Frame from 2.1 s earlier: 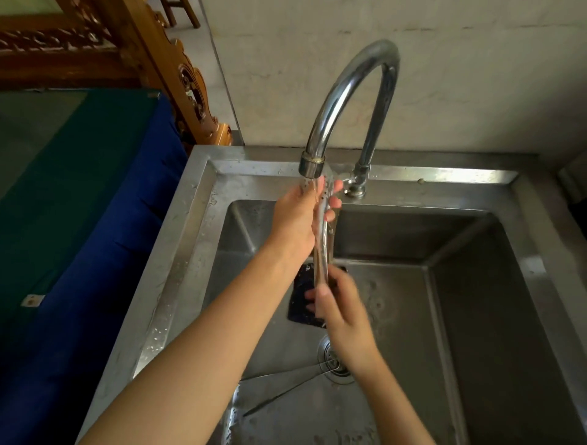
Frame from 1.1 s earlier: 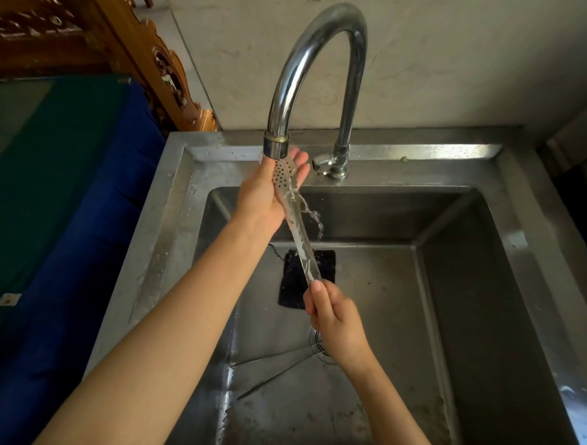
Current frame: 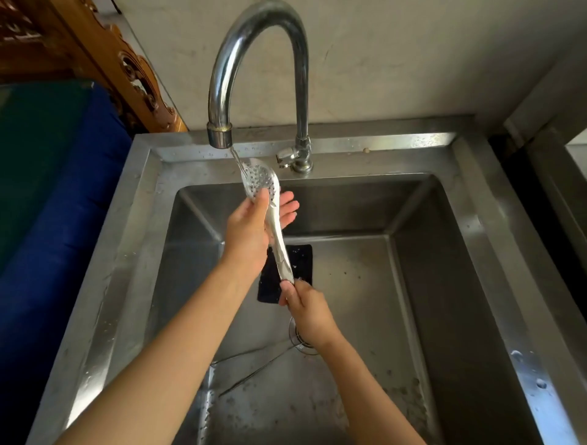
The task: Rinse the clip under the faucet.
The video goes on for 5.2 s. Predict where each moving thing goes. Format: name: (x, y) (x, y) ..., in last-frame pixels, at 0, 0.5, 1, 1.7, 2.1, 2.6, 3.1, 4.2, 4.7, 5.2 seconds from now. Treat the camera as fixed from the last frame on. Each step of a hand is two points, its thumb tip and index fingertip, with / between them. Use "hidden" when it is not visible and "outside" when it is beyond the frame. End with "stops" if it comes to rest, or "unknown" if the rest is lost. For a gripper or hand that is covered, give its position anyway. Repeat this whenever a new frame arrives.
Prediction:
perforated steel tongs: (274, 229) (269, 228) (248, 228) (257, 227) (244, 184) (249, 188) (247, 166) (256, 178) (255, 190) (206, 236)
perforated steel tongs: (257, 362) (257, 362) (257, 362) (257, 362) (257, 362) (257, 362) (257, 362) (261, 358) (268, 324) (294, 228)
left hand: (268, 190)/(281, 189) (254, 199)/(251, 195) (240, 207)/(251, 235) (268, 204)/(273, 217) (240, 149)/(252, 173) (246, 149)/(259, 172) (257, 160)/(266, 167) (263, 166)/(268, 192) (264, 165)/(268, 187) (215, 210)/(218, 218)
right hand: (282, 280)/(283, 303) (284, 255)/(297, 261) (238, 163)/(230, 175) (249, 130)/(257, 147) (258, 209)/(248, 217) (260, 214)/(252, 227) (282, 200)/(255, 213) (301, 345)/(300, 330) (293, 327)/(303, 332) (334, 261)/(325, 275)

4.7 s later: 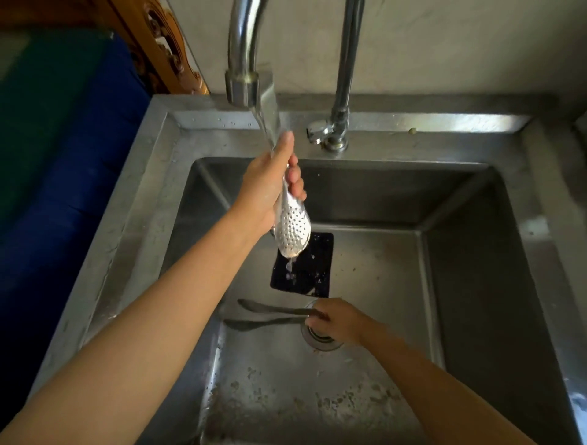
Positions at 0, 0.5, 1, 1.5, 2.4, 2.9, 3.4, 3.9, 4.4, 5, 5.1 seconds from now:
perforated steel tongs: (280, 165) (219, 213) (258, 182) (265, 198) (265, 144) (260, 140) (237, 138) (264, 126) (264, 130) (278, 166) (280, 177)
perforated steel tongs: (280, 315) (322, 217) (317, 198) (277, 199) (271, 137) (266, 131) (242, 127) (268, 118) (268, 121) (282, 162) (283, 169)
left hand: (293, 135)/(295, 163) (232, 185)/(235, 194) (279, 174)/(283, 164) (286, 154)/(299, 157) (291, 123)/(289, 138) (286, 116)/(289, 129) (266, 127)/(265, 151) (289, 104)/(292, 134) (284, 107)/(277, 122) (292, 166)/(284, 184) (281, 180)/(272, 196)
right hand: (306, 320)/(317, 326) (365, 257)/(351, 272) (339, 191)/(351, 204) (271, 114)/(295, 144) (291, 185)/(292, 191) (323, 176)/(309, 188) (317, 174)/(303, 200) (307, 172)/(290, 190) (302, 183)/(286, 202) (306, 182)/(301, 189) (299, 170)/(293, 158)

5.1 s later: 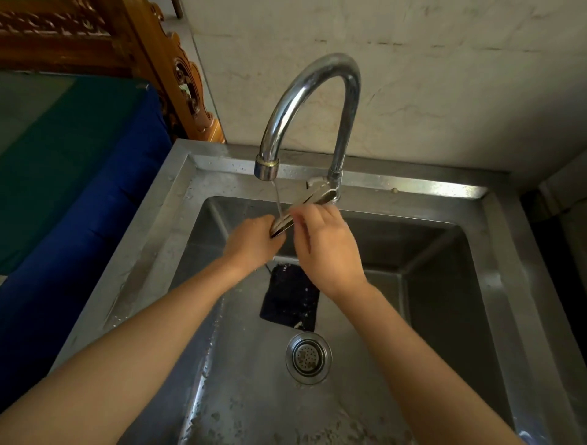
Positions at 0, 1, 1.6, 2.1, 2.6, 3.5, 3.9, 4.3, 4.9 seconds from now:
perforated steel tongs: (283, 225) (298, 253) (293, 254) (285, 251) (290, 263) (260, 238) (264, 234) (274, 239) (280, 236)
perforated steel tongs: (287, 221) (309, 256) (299, 259) (291, 255) (295, 264) (271, 243) (274, 239) (280, 241) (288, 234)
left hand: (282, 226)/(274, 239) (286, 199)/(286, 180) (291, 190)/(296, 193) (281, 190)/(285, 191) (293, 207)/(297, 191) (256, 243)/(262, 248) (250, 197)/(288, 214) (252, 179)/(292, 187) (304, 193)/(305, 210)
right hand: (299, 222)/(295, 212) (305, 277)/(312, 283) (286, 281)/(296, 276) (282, 278)/(286, 274) (278, 291)/(281, 289) (260, 214)/(271, 204) (247, 203)/(272, 202) (249, 169)/(271, 170) (324, 173)/(320, 180)

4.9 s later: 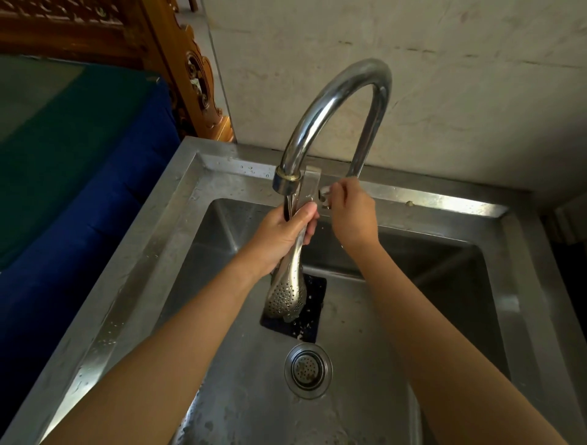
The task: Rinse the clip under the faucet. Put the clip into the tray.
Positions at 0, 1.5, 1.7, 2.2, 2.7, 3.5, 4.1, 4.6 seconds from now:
perforated steel tongs: (289, 248) (281, 294) (280, 307) (278, 358) outside outside outside outside
perforated steel tongs: (297, 246) (290, 293) (293, 311) (293, 371) outside outside outside outside
left hand: (317, 203)/(317, 221) (311, 272)/(318, 264) (316, 298)/(327, 279) (337, 347)/(357, 306) (231, 379)/(232, 390) outside outside outside
right hand: (338, 182)/(333, 189) (308, 239)/(307, 264) (302, 289)/(302, 269) (296, 326)/(302, 284) (289, 434)/(326, 338) outside outside outside

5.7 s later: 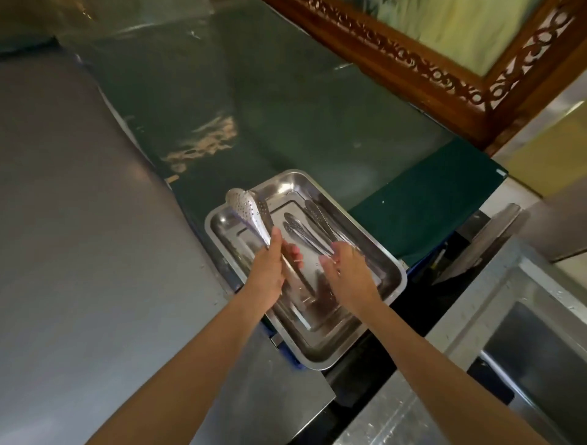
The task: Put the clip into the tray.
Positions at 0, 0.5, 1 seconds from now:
perforated steel tongs: (273, 244) (288, 245) (284, 278)
left hand: (280, 229)/(295, 248) (295, 248)/(296, 256) (260, 287)/(244, 264)
right hand: (320, 256)/(330, 244) (305, 279)/(309, 276) (301, 297)/(308, 285)

